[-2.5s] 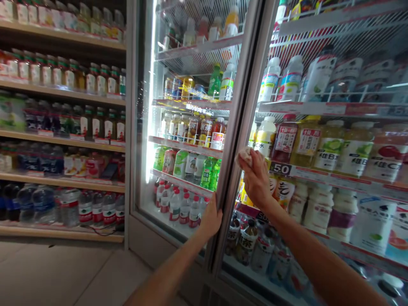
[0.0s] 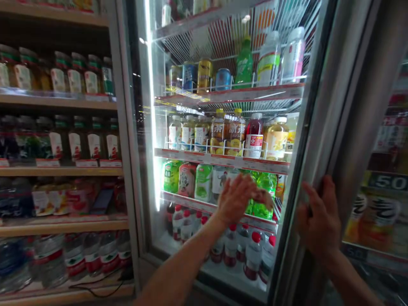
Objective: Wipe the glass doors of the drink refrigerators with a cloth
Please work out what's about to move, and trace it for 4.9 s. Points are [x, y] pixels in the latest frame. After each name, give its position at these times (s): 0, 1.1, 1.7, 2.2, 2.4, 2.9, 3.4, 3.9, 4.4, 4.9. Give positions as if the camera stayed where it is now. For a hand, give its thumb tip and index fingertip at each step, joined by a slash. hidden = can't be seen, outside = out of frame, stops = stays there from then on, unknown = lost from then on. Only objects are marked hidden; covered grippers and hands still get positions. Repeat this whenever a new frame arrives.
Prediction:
small white cloth: [260, 196] [220, 190] [161, 185] [143, 184] [211, 179] [214, 171] [218, 162] [222, 151] [190, 154] [246, 139]
left hand: [240, 195]/[247, 183] [222, 193]/[222, 180] [180, 192]/[172, 180] [151, 182]/[144, 170] [207, 192]/[213, 183] [221, 190]/[231, 182] [248, 182]/[253, 161] [211, 184]/[202, 158] [181, 170]/[171, 154] [182, 169]/[171, 154]
right hand: [303, 203]/[306, 183] [235, 207]/[229, 185] [258, 195]/[251, 180] [259, 195]/[252, 183] [259, 195]/[252, 184] [259, 196]/[252, 185] [262, 194]/[257, 178] [218, 169]/[215, 151] [199, 170]/[185, 157] [254, 154]/[243, 137]

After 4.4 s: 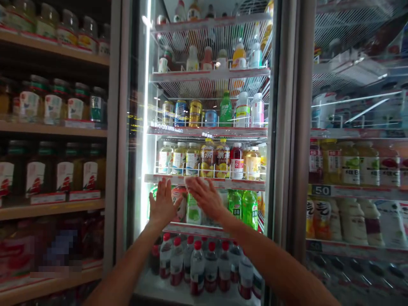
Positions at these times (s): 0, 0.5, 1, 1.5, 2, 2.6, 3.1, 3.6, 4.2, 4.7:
small white cloth: [192, 182] [237, 168] [257, 150] [248, 150] [157, 182] [140, 148] [138, 184] [214, 188] [225, 230] [234, 202]
left hand: [180, 197]/[170, 181] [182, 195]/[170, 182] [178, 179]/[171, 164] [160, 170]/[150, 160] [136, 179]/[135, 164] [119, 167]/[112, 154] [130, 171]/[120, 157] [179, 206]/[175, 191] [191, 245]/[187, 252] [179, 242]/[178, 238]
right hand: [200, 195]/[188, 185] [244, 179]/[235, 167] [247, 167]/[247, 153] [237, 168]/[237, 152] [173, 187]/[158, 180] [145, 169]/[135, 159] [150, 183]/[135, 177] [215, 205]/[207, 194] [235, 235]/[224, 224] [230, 229]/[224, 216]

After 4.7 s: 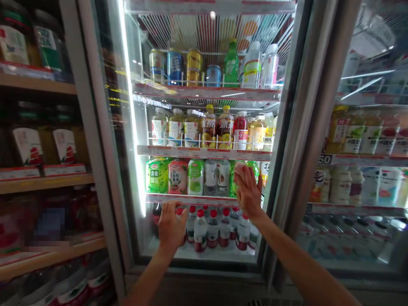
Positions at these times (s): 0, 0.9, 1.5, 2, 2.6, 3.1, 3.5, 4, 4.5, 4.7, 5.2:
small white cloth: [240, 171] [241, 201] [261, 209] [201, 203] [155, 220] [122, 192] [135, 192] [186, 222] [233, 196] [232, 217] [270, 194]
left hand: [185, 209]/[183, 206] [181, 219]/[178, 203] [194, 210]/[185, 192] [157, 212]/[155, 216] [126, 215]/[119, 199] [113, 209]/[103, 194] [120, 212]/[111, 195] [162, 215]/[157, 199] [181, 216]/[171, 199] stops
right hand: [236, 196]/[231, 184] [243, 208]/[235, 198] [258, 218]/[256, 206] [211, 214]/[199, 205] [168, 220]/[151, 216] [134, 212]/[120, 205] [146, 214]/[133, 205] [199, 226]/[185, 219] [232, 217]/[226, 205] [237, 225]/[229, 213] [258, 213]/[262, 200]

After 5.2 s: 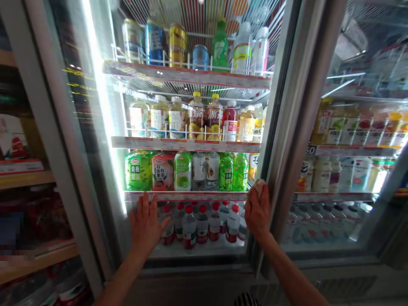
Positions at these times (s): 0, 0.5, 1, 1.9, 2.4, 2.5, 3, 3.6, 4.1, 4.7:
small white cloth: [259, 186] [247, 176] [213, 179] [181, 166] [162, 158] [158, 156] [88, 170] [157, 143] [146, 126] [132, 105]
left hand: [167, 213]/[154, 196] [163, 209]/[150, 193] [153, 197]/[141, 180] [235, 173]/[243, 162] [204, 181]/[212, 168] [168, 169]/[166, 154] [112, 170]/[98, 160] [163, 157]/[161, 142] [183, 148]/[188, 133] [142, 118]/[130, 100]
right hand: [247, 205]/[251, 192] [237, 194]/[236, 180] [221, 190]/[212, 178] [250, 168]/[255, 154] [244, 166]/[247, 152] [244, 167]/[247, 153] [246, 162]/[250, 147] [248, 163]/[250, 149] [248, 163]/[250, 149] [250, 159]/[254, 143]

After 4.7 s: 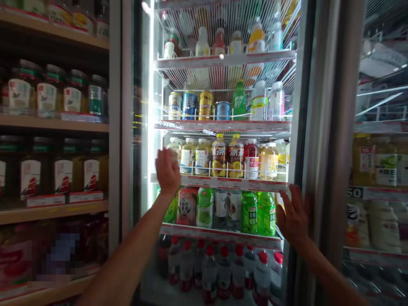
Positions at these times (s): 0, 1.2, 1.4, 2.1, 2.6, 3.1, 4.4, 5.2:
small white cloth: [172, 155] [249, 137] [268, 133] [221, 129] [186, 127] [139, 137] [173, 161] [207, 188]
left hand: [178, 164]/[171, 151] [273, 167]/[287, 156] [277, 144]/[279, 135] [250, 139]/[257, 121] [203, 139]/[198, 122] [159, 140]/[146, 126] [185, 175]/[178, 161] [199, 202]/[201, 188]
right hand: [278, 202]/[281, 188] [300, 188]/[316, 170] [316, 185]/[335, 166] [297, 169]/[307, 149] [278, 166]/[282, 149] [277, 166]/[278, 151] [278, 173]/[279, 158] [255, 189]/[253, 173]

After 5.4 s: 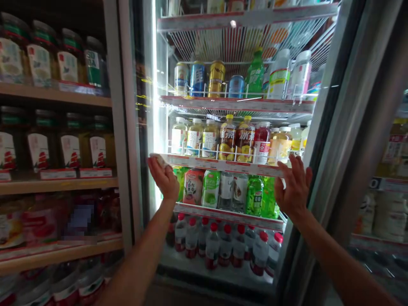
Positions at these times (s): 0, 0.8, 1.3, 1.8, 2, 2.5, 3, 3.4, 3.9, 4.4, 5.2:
small white cloth: [158, 161] [251, 179] [250, 174] [290, 179] [255, 181] [312, 175] [282, 202] [261, 207] [226, 228] [194, 193] [142, 198]
left hand: [180, 171]/[167, 158] [240, 189]/[252, 180] [244, 196]/[243, 176] [182, 194]/[181, 194] [179, 200]/[172, 188] [179, 211]/[164, 195] [181, 214]/[169, 199] [182, 220]/[179, 224] [173, 230]/[163, 214] [156, 230]/[150, 214] [134, 234]/[129, 217]
right hand: [274, 179]/[276, 162] [295, 189]/[301, 172] [247, 189]/[250, 172] [271, 191]/[282, 177] [255, 192]/[255, 178] [291, 198]/[299, 184] [277, 216]/[274, 204] [264, 218]/[256, 208] [236, 233]/[223, 226] [198, 220]/[187, 212] [147, 222]/[139, 216]

